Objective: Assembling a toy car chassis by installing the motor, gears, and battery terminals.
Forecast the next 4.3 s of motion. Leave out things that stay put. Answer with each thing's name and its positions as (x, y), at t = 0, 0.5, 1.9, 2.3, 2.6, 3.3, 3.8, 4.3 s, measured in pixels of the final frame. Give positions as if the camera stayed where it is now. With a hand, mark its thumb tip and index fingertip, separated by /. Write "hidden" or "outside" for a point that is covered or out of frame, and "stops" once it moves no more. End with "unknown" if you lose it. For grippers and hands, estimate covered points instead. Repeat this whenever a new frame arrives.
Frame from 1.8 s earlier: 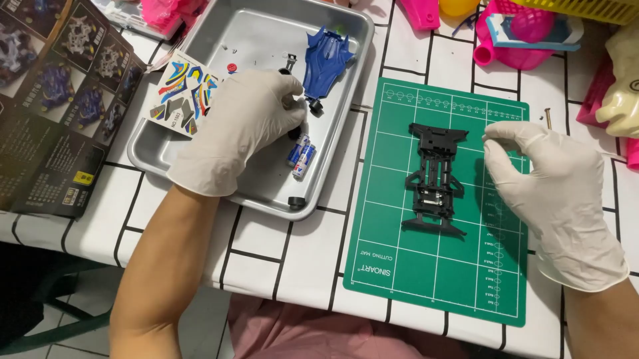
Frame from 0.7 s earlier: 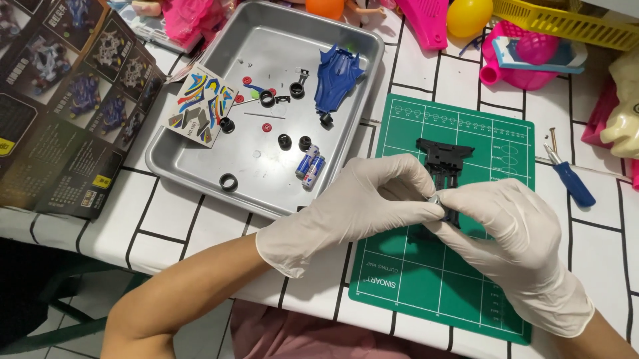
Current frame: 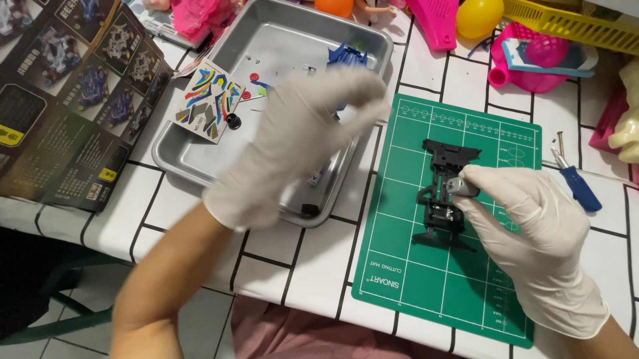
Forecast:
small silver motor with blue end cap: (460, 186) (485, 171) (457, 213) (460, 208) (459, 208) (459, 210) (455, 221) (453, 225)
left hand: (390, 110)/(382, 103) (238, 47)/(240, 46) (446, 208)/(450, 194) (445, 209)/(452, 190) (442, 203)/(449, 187) (438, 209)/(445, 192) (434, 231)/(439, 212) (431, 240)/(442, 219)
right hand: (456, 185)/(470, 172) (482, 183)/(492, 155) (462, 232)/(455, 195) (467, 226)/(455, 193) (469, 220)/(451, 193) (462, 224)/(450, 195) (455, 233)/(443, 213) (446, 239)/(434, 217)

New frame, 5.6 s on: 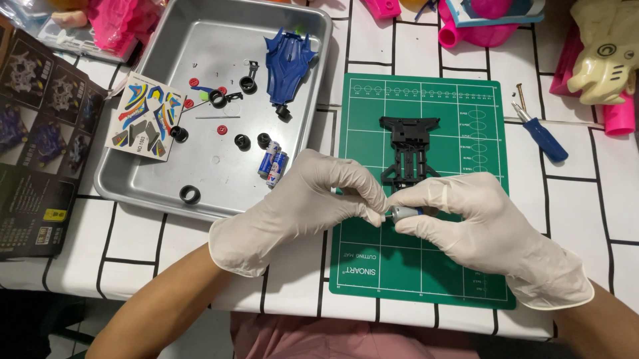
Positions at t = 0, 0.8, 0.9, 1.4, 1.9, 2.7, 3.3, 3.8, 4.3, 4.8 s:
small silver motor with blue end cap: (405, 213) (401, 215) (401, 215) (399, 215) (399, 214) (398, 217) (398, 217) (399, 214) (418, 224) (414, 228)
tiny white pinion gear: (386, 215) (381, 218) (381, 217) (379, 217) (379, 218) (379, 221) (380, 221) (381, 218) (410, 230) (412, 233)
left hand: (385, 219)/(379, 209) (385, 222)/(377, 211) (385, 221)/(376, 211) (385, 222)/(377, 211) (380, 215)/(377, 210) (382, 218)/(376, 211) (381, 210)/(372, 212) (380, 212)/(378, 208) (414, 222)/(416, 199) (418, 232)/(417, 212)
right hand: (396, 227)/(392, 208) (393, 226)/(387, 208) (393, 226)/(388, 208) (389, 226)/(388, 206) (390, 224)/(387, 206) (389, 226)/(386, 210) (389, 225)/(386, 208) (389, 220)/(386, 205) (426, 235)/(400, 213) (424, 243)/(406, 221)

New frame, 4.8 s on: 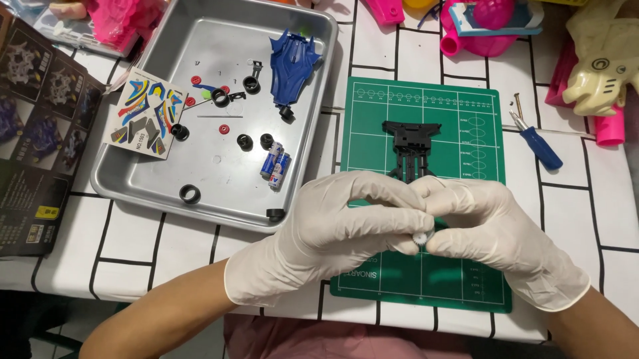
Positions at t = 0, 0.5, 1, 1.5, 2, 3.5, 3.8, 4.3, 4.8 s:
small silver motor with blue end cap: (422, 233) (418, 193) (424, 205) (422, 222) (422, 223) (420, 192) (419, 195) hidden hidden
tiny white pinion gear: (420, 238) (434, 177) (431, 186) hidden hidden hidden hidden hidden hidden
left hand: (426, 237)/(428, 218) (418, 230)/(409, 169) (418, 215)/(423, 194) (426, 231)/(422, 202) (423, 233)/(416, 208) (400, 226)/(416, 177) (404, 231)/(413, 183) (404, 211)/(416, 184) (404, 214)/(412, 189)
right hand: (432, 248)/(414, 226) (426, 201)/(416, 178) (433, 209)/(410, 193) (427, 219)/(408, 200) (417, 223)/(403, 208) (422, 199)/(420, 188) (417, 201)/(414, 192) (418, 202)/(415, 197) (416, 196)/(426, 207)

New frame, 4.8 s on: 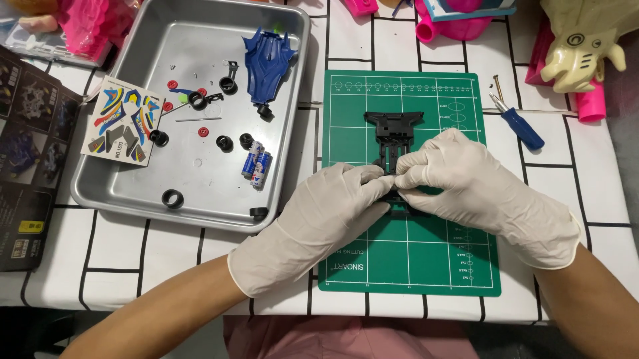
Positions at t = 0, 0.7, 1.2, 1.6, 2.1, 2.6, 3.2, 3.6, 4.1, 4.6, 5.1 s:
small silver motor with blue end cap: hidden hidden hidden hidden hidden hidden (396, 188) (390, 186) (375, 179) (376, 188) (376, 189)
black toy car chassis: (393, 163) (393, 163) (393, 163) (393, 163) (393, 163) (393, 163) (397, 171) (394, 159) (379, 152) (385, 162) (384, 164)
tiny white pinion gear: hidden hidden hidden hidden hidden hidden (411, 187) (406, 185) (394, 181) hidden hidden
left hand: (386, 204)/(392, 179) (372, 181)/(376, 186) (369, 166)/(381, 176) (380, 174)/(382, 181) (374, 179)/(390, 174) (393, 203)/(393, 182) (380, 190)/(368, 165) (371, 175)/(371, 170) (391, 192)/(391, 171) (394, 201)/(383, 187) (397, 203)/(380, 190)
right hand: (399, 186)/(408, 195) (402, 191)/(404, 191) (394, 185)/(409, 192) (406, 190)/(397, 185) (406, 194)/(400, 185) (406, 197)/(416, 193) (429, 189)/(432, 172) (415, 177)/(422, 182) (404, 173)/(410, 174) (367, 209)/(369, 184) (369, 210)/(370, 184)

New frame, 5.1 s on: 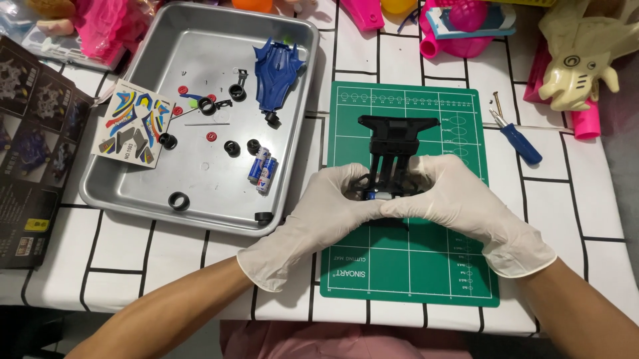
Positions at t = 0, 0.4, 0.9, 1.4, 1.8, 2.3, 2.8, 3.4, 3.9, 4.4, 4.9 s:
small silver motor with blue end cap: (380, 195) (381, 194) (381, 197) (381, 193) (381, 190) (385, 192) (384, 192) (392, 204) stops
black toy car chassis: (389, 171) (391, 170) (392, 172) (383, 164) (387, 168) (386, 171) (383, 171) (382, 183) (389, 187) stops
tiny white pinion gear: hidden hidden hidden hidden (398, 195) (401, 198) (400, 197) (401, 205) stops
left hand: (402, 209)/(385, 196) (405, 209)/(389, 197) (401, 213)/(389, 198) (397, 192)/(386, 190) (399, 199)/(386, 176) (400, 201)/(394, 172) (397, 199)/(361, 125) (392, 203)/(367, 142) (385, 196)/(373, 138) (356, 145)/(355, 112) (204, 90)/(205, 78)
right hand: (373, 215)/(374, 190) (368, 213)/(368, 190) (372, 217)/(373, 194) (384, 189)/(378, 164) (388, 166)/(415, 111) (398, 154)/(400, 119) (399, 145)/(400, 119) (399, 152)/(394, 136) (429, 136)/(425, 121) (428, 141)/(427, 119) (435, 139)/(433, 118)

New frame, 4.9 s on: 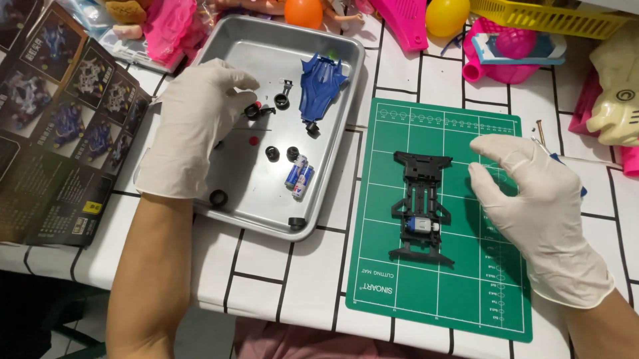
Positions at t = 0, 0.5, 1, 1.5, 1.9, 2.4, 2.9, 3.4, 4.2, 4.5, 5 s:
thin metal axle: (252, 129) (252, 129) (254, 130) (336, 162) (438, 201) (474, 182) (468, 175) (466, 187) (449, 193) (440, 196) (438, 202)
black plastic wheel hub: (273, 154) (273, 154) (273, 154) (273, 154) (273, 154) (299, 147) (332, 139) (462, 188) (434, 173) (437, 185) (440, 191)
left hand: (251, 98)/(254, 87) (253, 118)/(259, 110) (248, 132)/(254, 127) (301, 144)/(317, 141) (424, 208)/(426, 207) (277, 151)/(280, 130) (325, 152)/(334, 136) (451, 200)/(468, 175) (429, 184)/(442, 162) (433, 193)/(447, 175) (436, 199)/(450, 180)
right hand: (477, 163)/(476, 143) (474, 164)/(472, 150) (475, 162)/(471, 150) (464, 175)/(465, 157) (433, 215)/(432, 200) (471, 181)/(467, 175) (481, 175)/(470, 164) (465, 197)/(459, 188) (460, 198)/(456, 188) (450, 202)/(448, 201) (449, 206)/(436, 221)

